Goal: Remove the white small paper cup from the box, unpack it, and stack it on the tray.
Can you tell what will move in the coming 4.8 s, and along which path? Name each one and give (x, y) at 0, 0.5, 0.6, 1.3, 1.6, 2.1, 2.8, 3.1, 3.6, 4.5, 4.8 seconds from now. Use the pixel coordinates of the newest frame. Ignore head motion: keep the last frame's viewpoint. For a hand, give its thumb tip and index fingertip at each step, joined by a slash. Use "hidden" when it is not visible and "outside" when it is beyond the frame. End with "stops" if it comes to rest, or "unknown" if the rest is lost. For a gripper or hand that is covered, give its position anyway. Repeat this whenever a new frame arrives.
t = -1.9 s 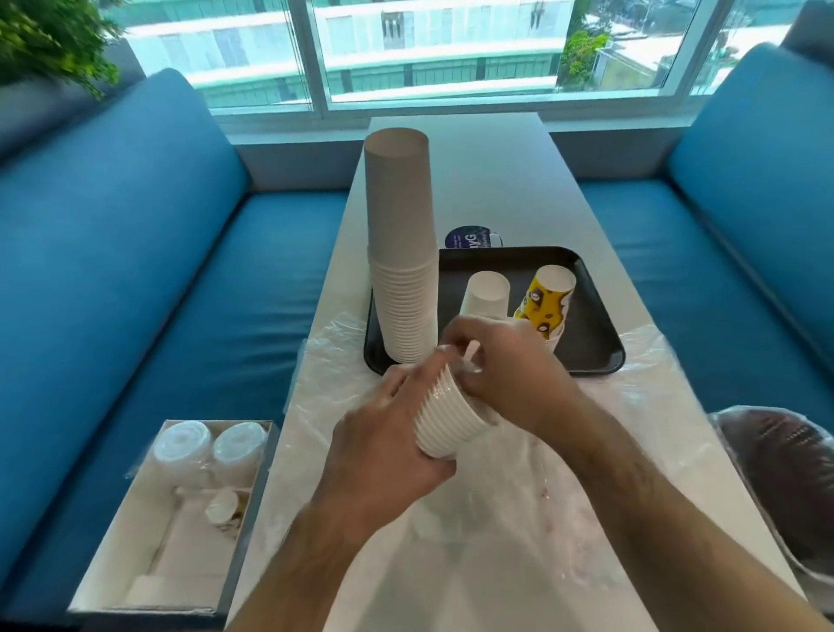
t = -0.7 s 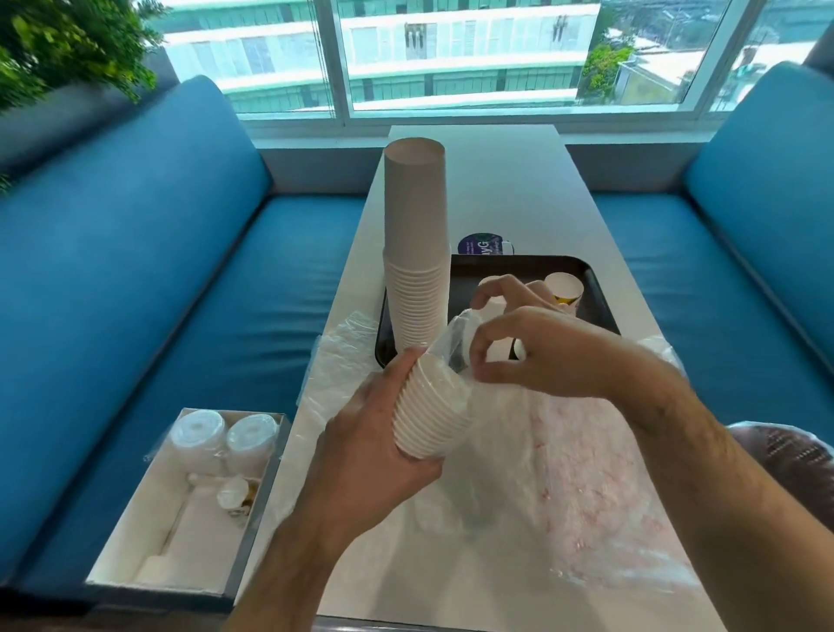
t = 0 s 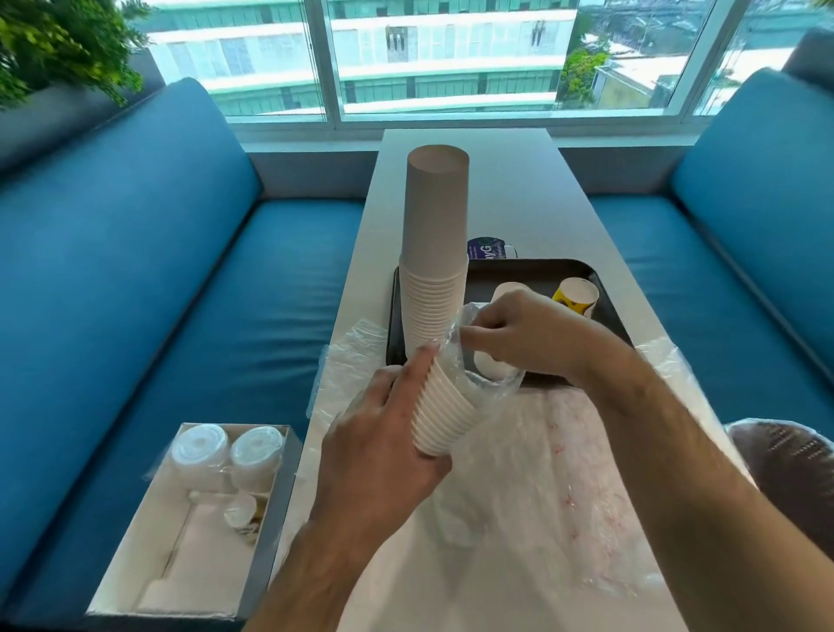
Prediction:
clear plastic cup sleeve: (463, 374) (466, 368) (466, 371) (457, 364) (471, 366) (465, 366) (467, 370) (468, 379) (427, 374) (406, 371) (404, 366)
small white paper cup stack: (442, 409) (436, 411) (436, 412) (420, 409) (428, 410) (422, 416) (422, 423) (420, 426) (383, 404) (364, 409) (365, 405)
small white paper cup: hidden hidden hidden hidden hidden hidden (439, 383) (465, 388) (440, 393) (523, 306) (521, 259)
left hand: (468, 447)/(424, 339) (458, 450)/(417, 340) (457, 452)/(415, 342) (455, 456)/(410, 353) (467, 460)/(421, 347) (450, 477)/(418, 364) (455, 475)/(424, 365) (456, 474)/(419, 365) (425, 438)/(367, 345) (405, 442)/(346, 360) (405, 440)/(346, 357)
right hand: (447, 335)/(477, 367) (455, 343)/(454, 355) (462, 354)/(460, 365) (519, 297)/(500, 316) (476, 374)/(468, 369) (467, 373)/(436, 349) (452, 353)/(440, 340) (460, 344)/(468, 361) (483, 329)/(454, 326) (529, 283)/(531, 259) (508, 258)/(551, 221)

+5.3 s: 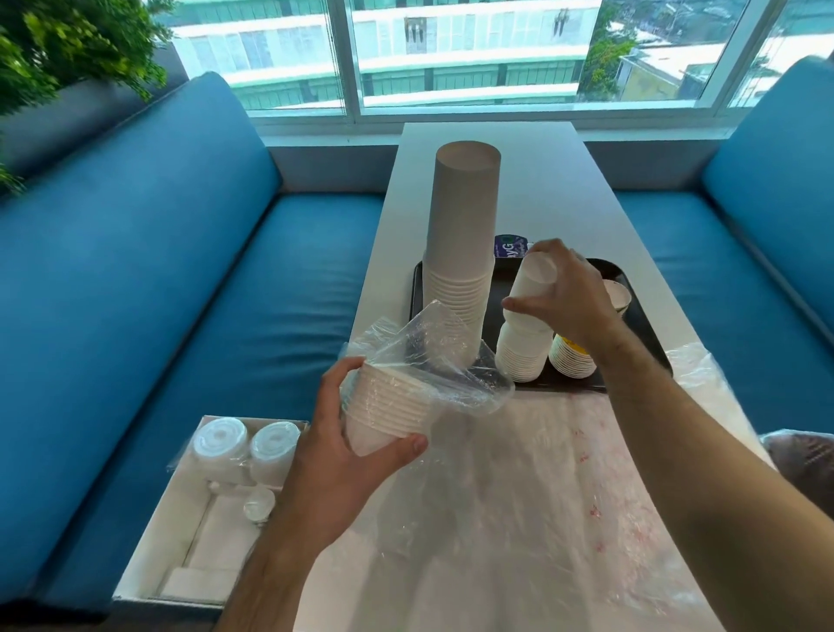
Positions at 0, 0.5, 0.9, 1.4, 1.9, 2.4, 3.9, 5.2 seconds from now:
clear plastic cup sleeve: (427, 367) (429, 365) (445, 370) (458, 387) (449, 386) (421, 372) (423, 360) (430, 376)
small white paper cup stack: (387, 409) (391, 409) (408, 411) (421, 421) (417, 428) (392, 413) (384, 392) (401, 413)
small white paper cup: (532, 289) (526, 306) (526, 306) (526, 306) (526, 306) (526, 306) (526, 306) hidden
small white paper cup: hidden hidden hidden hidden (458, 386) (483, 370) (530, 263) (524, 310)
left hand: (428, 446)/(367, 358) (427, 449)/(373, 362) (448, 456)/(393, 356) (460, 459)/(416, 362) (461, 473)/(415, 362) (431, 446)/(379, 347) (417, 419)/(368, 334) (445, 450)/(392, 354)
right hand: (502, 302)/(531, 251) (500, 298)/(529, 256) (503, 347)/(480, 357) (469, 409)/(456, 401) (460, 398)/(450, 391) (504, 385)/(512, 336) (496, 280)/(527, 233) (527, 307)/(522, 298)

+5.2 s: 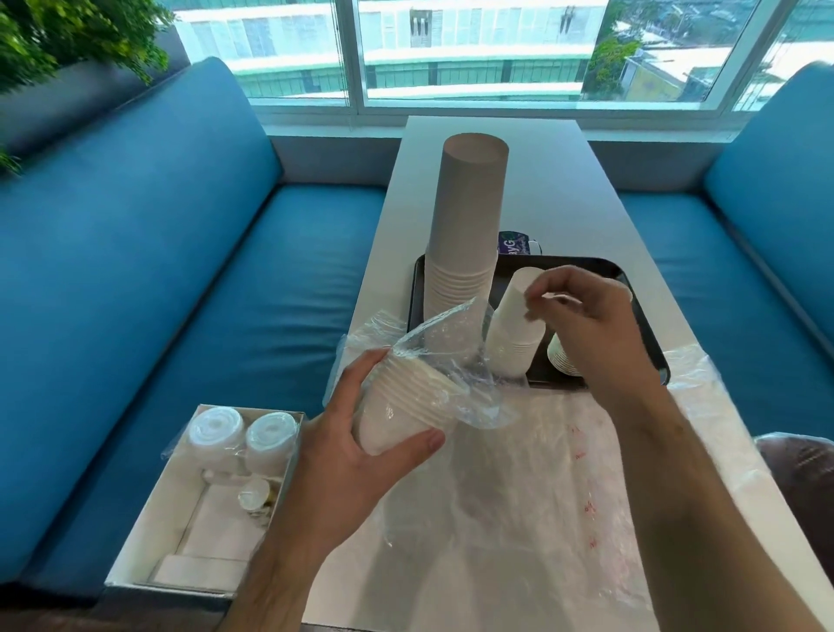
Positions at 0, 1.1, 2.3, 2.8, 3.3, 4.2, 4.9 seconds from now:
clear plastic cup sleeve: (433, 369) (460, 380) (431, 361) (434, 355) (434, 354) (442, 360) (442, 376)
small white paper cup stack: (403, 405) (425, 421) (401, 395) (403, 390) (401, 387) (414, 395) (415, 414)
small white paper cup: hidden (459, 383) (514, 373) (562, 251) (527, 293) stops
left hand: (447, 443)/(395, 346) (473, 457)/(420, 360) (445, 424)/(385, 334) (446, 417)/(385, 332) (440, 412)/(384, 329) (462, 432)/(399, 340) (468, 448)/(409, 359)
right hand: (531, 303)/(525, 294) (456, 389)/(444, 383) (478, 382)/(487, 325) (539, 265)/(585, 203) (518, 307)/(541, 249) (480, 362)/(459, 361) (457, 376)/(448, 378)

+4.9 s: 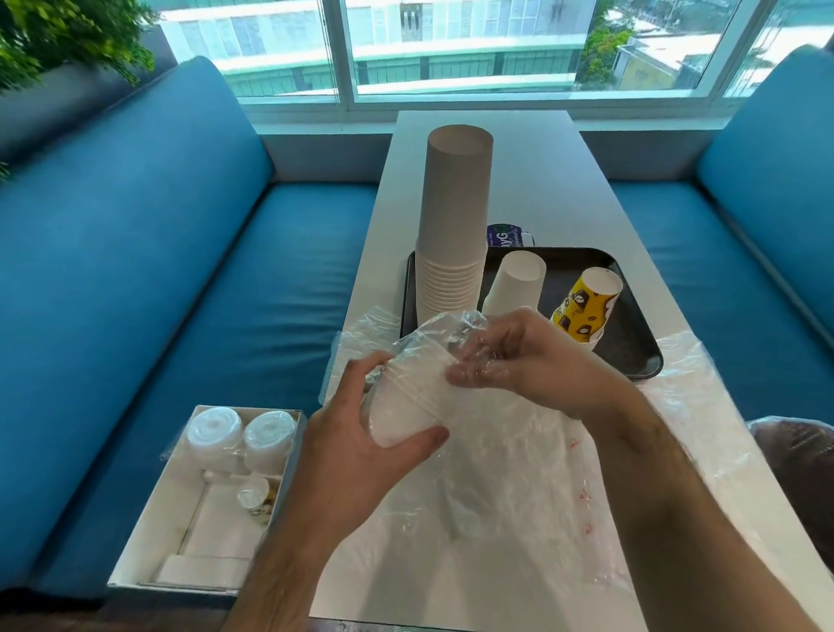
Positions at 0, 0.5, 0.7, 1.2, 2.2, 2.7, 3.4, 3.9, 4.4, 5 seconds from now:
clear plastic cup sleeve: (430, 367) (424, 373) (418, 370) (420, 373) (419, 363) (423, 359) (428, 350) (447, 363) (441, 369) (435, 363)
small white paper cup stack: (404, 405) (398, 412) (390, 406) (386, 402) (385, 401) (388, 396) (397, 387) (406, 392) (403, 397) (405, 405)
small white paper cup: (427, 366) (452, 362) (473, 356) (472, 374) (537, 239) (512, 268) (520, 265) stops
left hand: (457, 437)/(398, 351) (452, 440)/(388, 354) (442, 434)/(377, 348) (434, 428)/(375, 345) (430, 428)/(370, 347) (431, 423)/(372, 344) (442, 412)/(379, 339) (463, 424)/(408, 345) (460, 429)/(396, 350) (464, 428)/(405, 347)
right hand: (445, 367)/(437, 369) (458, 363)/(449, 364) (477, 349)/(460, 333) (463, 418)/(450, 347) (498, 254)/(543, 202) (490, 276)/(526, 239) (499, 299)/(492, 293) (444, 377)/(431, 375) (431, 387)/(422, 381) (438, 370)/(425, 365)

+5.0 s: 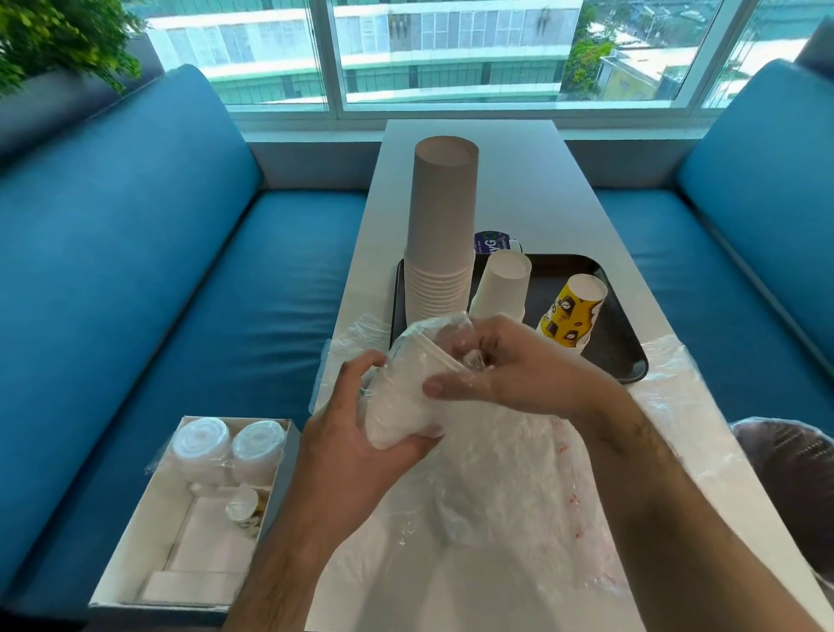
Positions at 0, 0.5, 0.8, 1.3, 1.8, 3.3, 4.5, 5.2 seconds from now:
clear plastic cup sleeve: (424, 371) (416, 363) (416, 362) (416, 346) (414, 351) (437, 354) (400, 363) (400, 363)
small white paper cup stack: (395, 413) (384, 403) (381, 392) (383, 381) (375, 387) (409, 380) (441, 353) (539, 237)
small white paper cup: (424, 369) (448, 345) (467, 359) (504, 328) (543, 241) (509, 275) stops
left hand: (453, 435)/(394, 356) (437, 426)/(377, 352) (434, 413)/(372, 341) (429, 399)/(368, 332) (421, 408)/(363, 336) (447, 398)/(403, 338) (398, 392)/(384, 372) (388, 389)/(379, 369)
right hand: (427, 378)/(415, 373) (459, 353)/(448, 331) (466, 399)/(459, 329) (471, 347)/(477, 290) (536, 258)/(543, 195) (444, 364)/(425, 359) (451, 382)/(456, 318) (526, 276)/(536, 203)

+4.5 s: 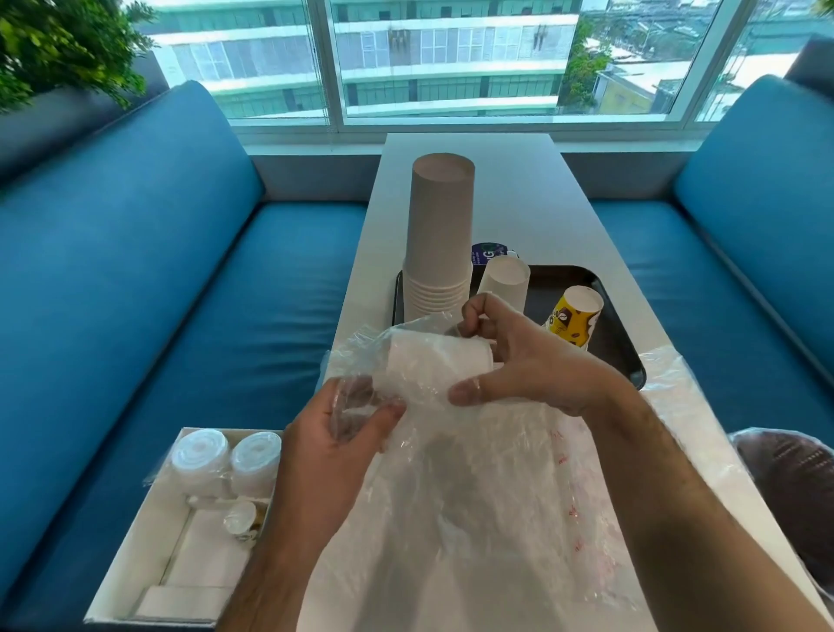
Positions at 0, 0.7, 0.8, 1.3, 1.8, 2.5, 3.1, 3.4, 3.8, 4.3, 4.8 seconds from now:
clear plastic cup sleeve: (397, 375) (398, 375) (399, 375) (392, 375) (366, 345) (335, 345) (404, 368) (401, 370) (406, 384) (409, 376) (407, 371)
small white paper cup stack: (438, 366) (533, 251) (531, 240) (500, 284) stops
left hand: (396, 405)/(381, 385) (385, 402)/(377, 382) (385, 402)/(378, 380) (380, 403)/(371, 380) (371, 360)/(343, 345) (313, 338)/(293, 330) (371, 393)/(366, 380) (359, 397)/(355, 377) (367, 416)/(359, 351) (367, 409)/(356, 364) (350, 403)/(348, 352)
right hand: (448, 394)/(453, 330) (521, 290)/(531, 218) (521, 280)/(527, 210) (509, 316)/(498, 261) (488, 307)/(507, 277) (422, 373)/(446, 325) (467, 383)/(465, 320) (493, 360)/(488, 306) (492, 354)/(475, 347) (497, 345)/(504, 291) (503, 365)/(515, 291)

